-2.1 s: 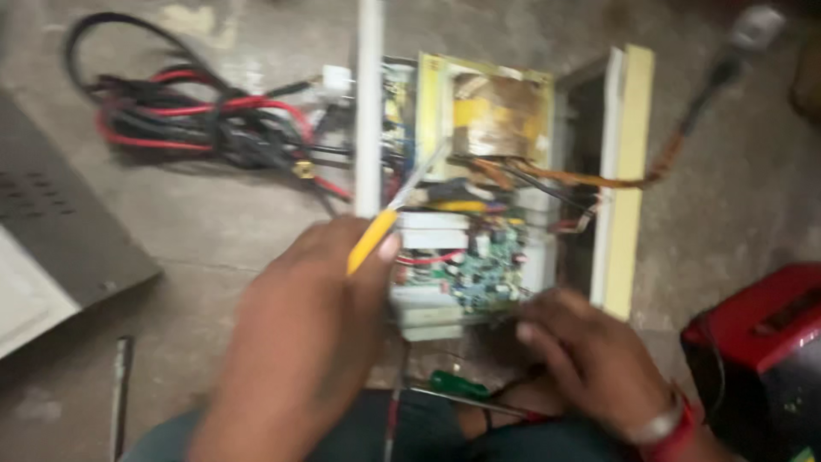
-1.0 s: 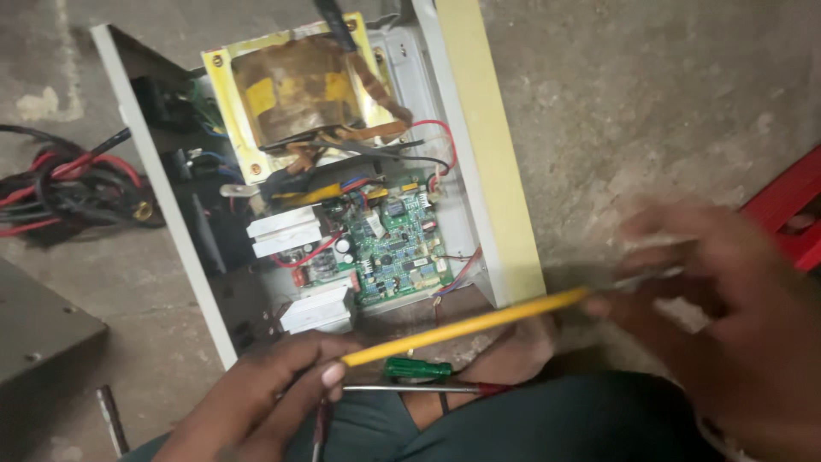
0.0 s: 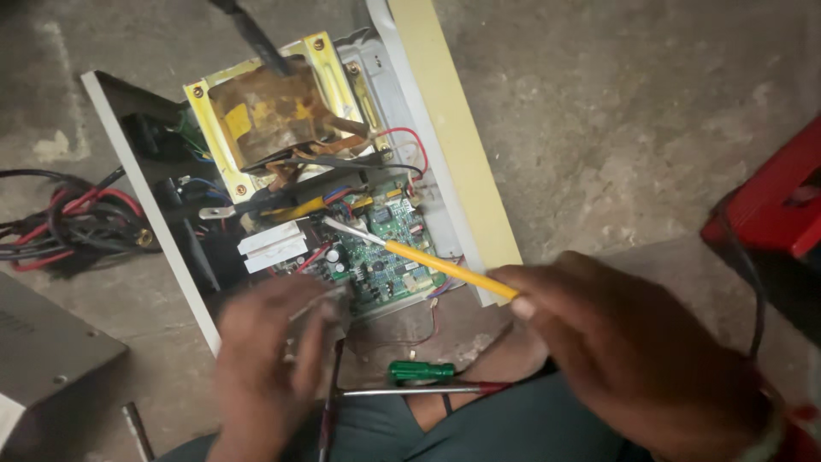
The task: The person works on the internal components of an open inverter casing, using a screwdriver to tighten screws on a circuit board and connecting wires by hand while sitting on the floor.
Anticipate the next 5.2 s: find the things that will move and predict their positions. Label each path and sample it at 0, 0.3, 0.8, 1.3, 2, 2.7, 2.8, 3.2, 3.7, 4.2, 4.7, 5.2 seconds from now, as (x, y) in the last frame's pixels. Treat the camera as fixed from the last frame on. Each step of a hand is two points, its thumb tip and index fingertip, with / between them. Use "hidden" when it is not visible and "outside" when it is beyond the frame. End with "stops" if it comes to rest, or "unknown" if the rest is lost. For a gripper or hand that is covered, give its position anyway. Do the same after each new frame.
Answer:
yellow screwdriver shaft: (481, 281) (463, 292) (441, 288) (435, 288) (463, 258) (453, 263) (455, 264) (456, 269) (445, 268) (444, 264) (447, 257) (486, 272)
red wire with terminal: (309, 261) (328, 252) (326, 250) (325, 252) (324, 251) (324, 253) (324, 251) (325, 248) (325, 248) (324, 247) (324, 247) (298, 261)
left hand: (321, 313)/(314, 294) (321, 281)/(305, 261) (326, 256)/(316, 254) (323, 260)/(316, 251) (321, 260)/(314, 251) (320, 260)/(313, 253) (321, 259)/(315, 251) (323, 257)/(314, 251) (320, 257)/(314, 250) (321, 257)/(314, 247) (319, 257)/(314, 247) (295, 272)/(281, 265)
right hand: (535, 319)/(500, 273) (499, 317)/(494, 304) (470, 312)/(462, 288) (464, 311)/(457, 295) (479, 262)/(488, 248) (494, 285)/(472, 264) (489, 287)/(471, 265) (486, 290)/(467, 266) (474, 291)/(464, 274) (474, 285)/(462, 267) (488, 278)/(465, 257) (526, 300)/(500, 262)

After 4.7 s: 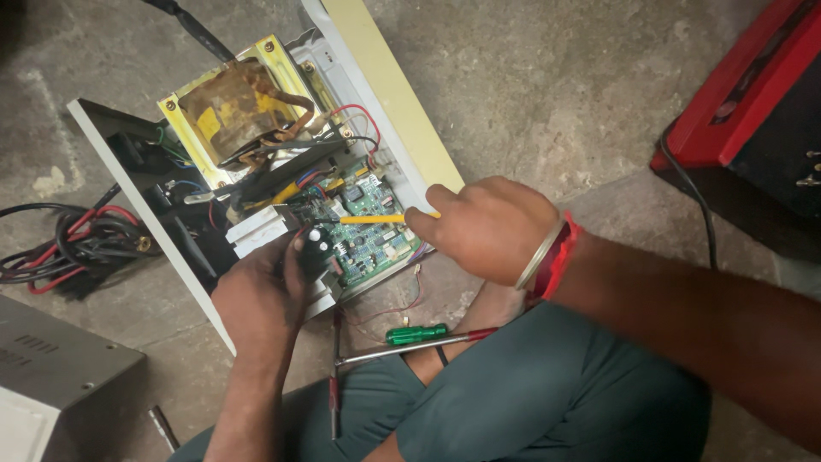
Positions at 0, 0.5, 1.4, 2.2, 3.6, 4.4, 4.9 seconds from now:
yellow screwdriver shaft: (405, 218) (432, 217) (561, 131) (499, 245) stops
red wire with terminal: (299, 231) (275, 243) (192, 254) (196, 244) (208, 238) stops
left hand: (296, 241)/(292, 235) (273, 255)/(261, 251) (186, 252)/(177, 246) (207, 241)/(193, 245) (216, 243)/(206, 238) stops
right hand: (449, 234)/(426, 218) (475, 240)/(445, 210) (592, 173)/(603, 162) (326, 209)/(313, 179) (337, 212)/(348, 207) (336, 210)/(341, 209) (333, 207)/(332, 204)

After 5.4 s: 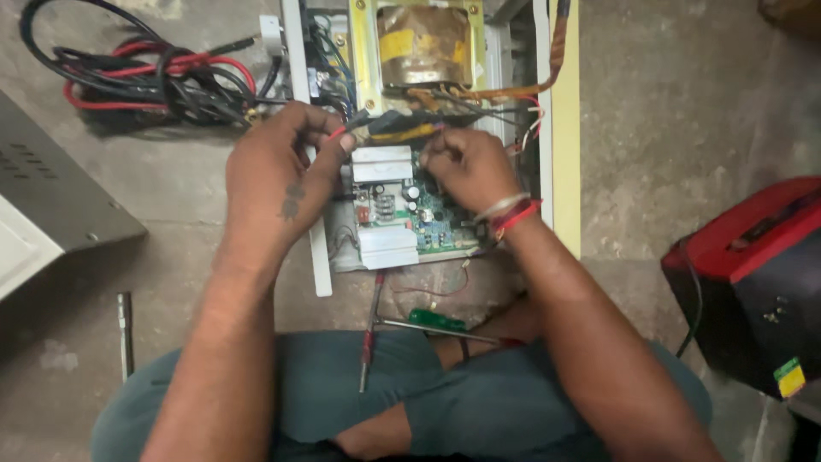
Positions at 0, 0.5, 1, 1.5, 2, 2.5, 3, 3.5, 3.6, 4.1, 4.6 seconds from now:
thin multicolored wires with connector: (443, 128) (451, 128) (468, 138) (475, 132) (453, 140) (467, 132) (445, 134) (447, 119) stops
left hand: (348, 142)/(332, 130) (334, 141)/(322, 131) (337, 147)/(337, 120) (332, 137)/(331, 115) (334, 138)/(332, 121) (334, 139)/(330, 119) (341, 141)/(332, 121) (326, 141)/(311, 119) (323, 138)/(309, 119) (324, 146)/(311, 122) (339, 149)/(313, 116)
right hand: (432, 159)/(434, 158) (465, 143)/(473, 141) (513, 156)/(526, 151) (524, 129)/(517, 125) (488, 168)/(487, 157) (507, 137)/(510, 125) (477, 152)/(477, 148) (446, 191)/(462, 172) (410, 252)/(412, 214) (422, 294)/(427, 274) (402, 337)/(395, 322)

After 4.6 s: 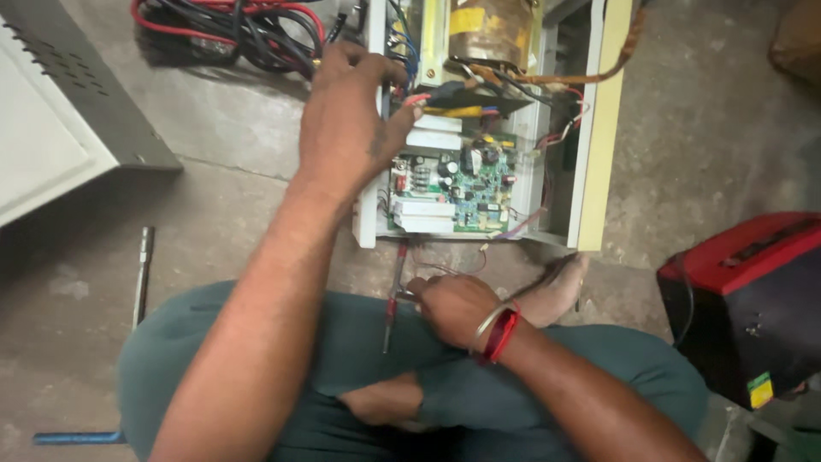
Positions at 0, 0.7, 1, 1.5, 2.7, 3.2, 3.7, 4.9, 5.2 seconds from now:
yellow screwdriver shaft: hidden (586, 239) (675, 196) outside (657, 300) (592, 307) (524, 287) (439, 258) (432, 280)
green screwdriver handle: (457, 295) (457, 295) (457, 295) (457, 295) (480, 258) (460, 275) (464, 304) (488, 248) (486, 295)
red wire with terminal: (414, 100) (451, 134) (451, 134) (451, 134) (451, 134) (451, 134) (451, 134) (451, 134) hidden
left hand: (410, 113)/(396, 78) (420, 188)/(422, 171) (494, 293)/(500, 287) (473, 258)/(469, 250) (484, 255)/(499, 220) (462, 274)/(479, 245) (455, 288)/(488, 268) (405, 222)/(416, 197) (417, 218)/(418, 202)
right hand: (422, 309)/(415, 295) (596, 217)/(602, 207) (665, 190)/(678, 190) (815, 264)/outside (619, 281)/(634, 265) (561, 287)/(569, 274) (523, 270)/(523, 261) (447, 240)/(436, 227) (438, 270)/(447, 228)

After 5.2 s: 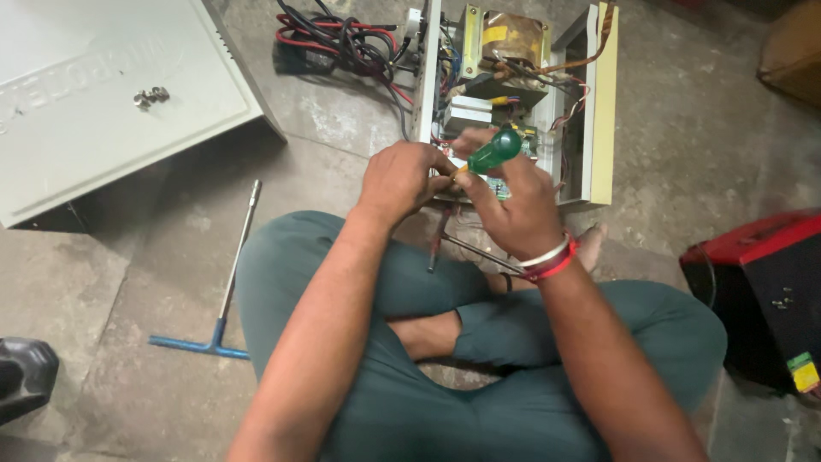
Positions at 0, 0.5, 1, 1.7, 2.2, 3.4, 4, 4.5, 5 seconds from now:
yellow screwdriver shaft: (459, 172) (457, 168) (458, 167) (454, 158) (458, 160) (457, 151) (451, 139) (460, 147) (461, 142)
green screwdriver handle: (494, 150) (490, 144) (478, 146) (462, 149) hidden (466, 140) (467, 102) (492, 113) (486, 123)
left hand: (448, 183)/(450, 172) (447, 180)/(447, 169) (453, 176)/(459, 152) (448, 173)/(453, 166) (457, 169)/(465, 157) (457, 162)/(461, 149) (455, 154)/(458, 138) (467, 158)/(459, 148) (461, 155)/(464, 135)
right hand: (463, 170)/(470, 134) (478, 144)/(484, 102) (478, 158)/(484, 147) (477, 98)/(456, 92) (473, 74)/(452, 102) (463, 134)/(470, 104) (444, 106)/(457, 79) (491, 64)/(462, 86) (498, 67)/(469, 82)

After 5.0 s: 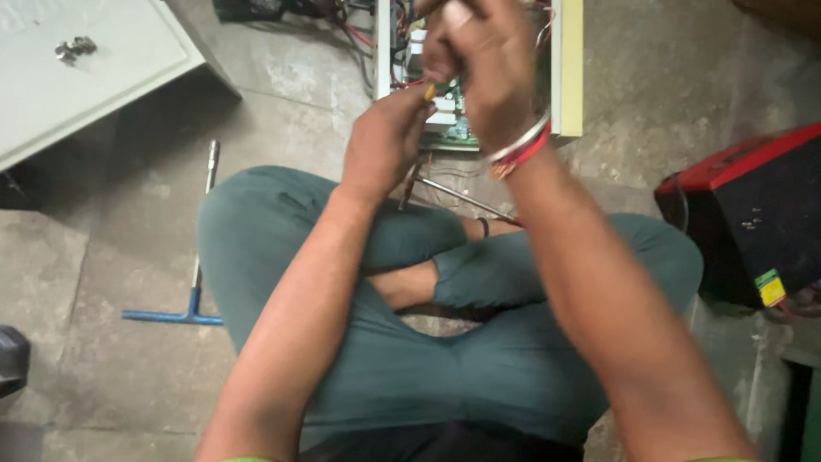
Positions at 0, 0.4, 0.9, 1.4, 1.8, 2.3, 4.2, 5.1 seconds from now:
yellow screwdriver shaft: (428, 94) (428, 101) (426, 102) (431, 107) (420, 100) (417, 115) (591, 152) (551, 122)
green screwdriver handle: (454, 67) (460, 58) (450, 69) (451, 86) (444, 79) (437, 72) hidden (633, 97)
left hand: (431, 109)/(432, 85) (428, 114)/(431, 97) (432, 117)/(419, 106) (426, 120)/(431, 104) (425, 113)/(422, 87) (422, 138)/(408, 115) outside (517, 142)/(530, 130)
right hand: outside/(431, 17) (479, 1)/(441, 36) (463, 15)/(436, 29) (460, 29)/(440, 41) (423, 76)/(432, 52) (429, 86)/(433, 51) (645, 152)/(636, 148) (592, 98)/(609, 78)

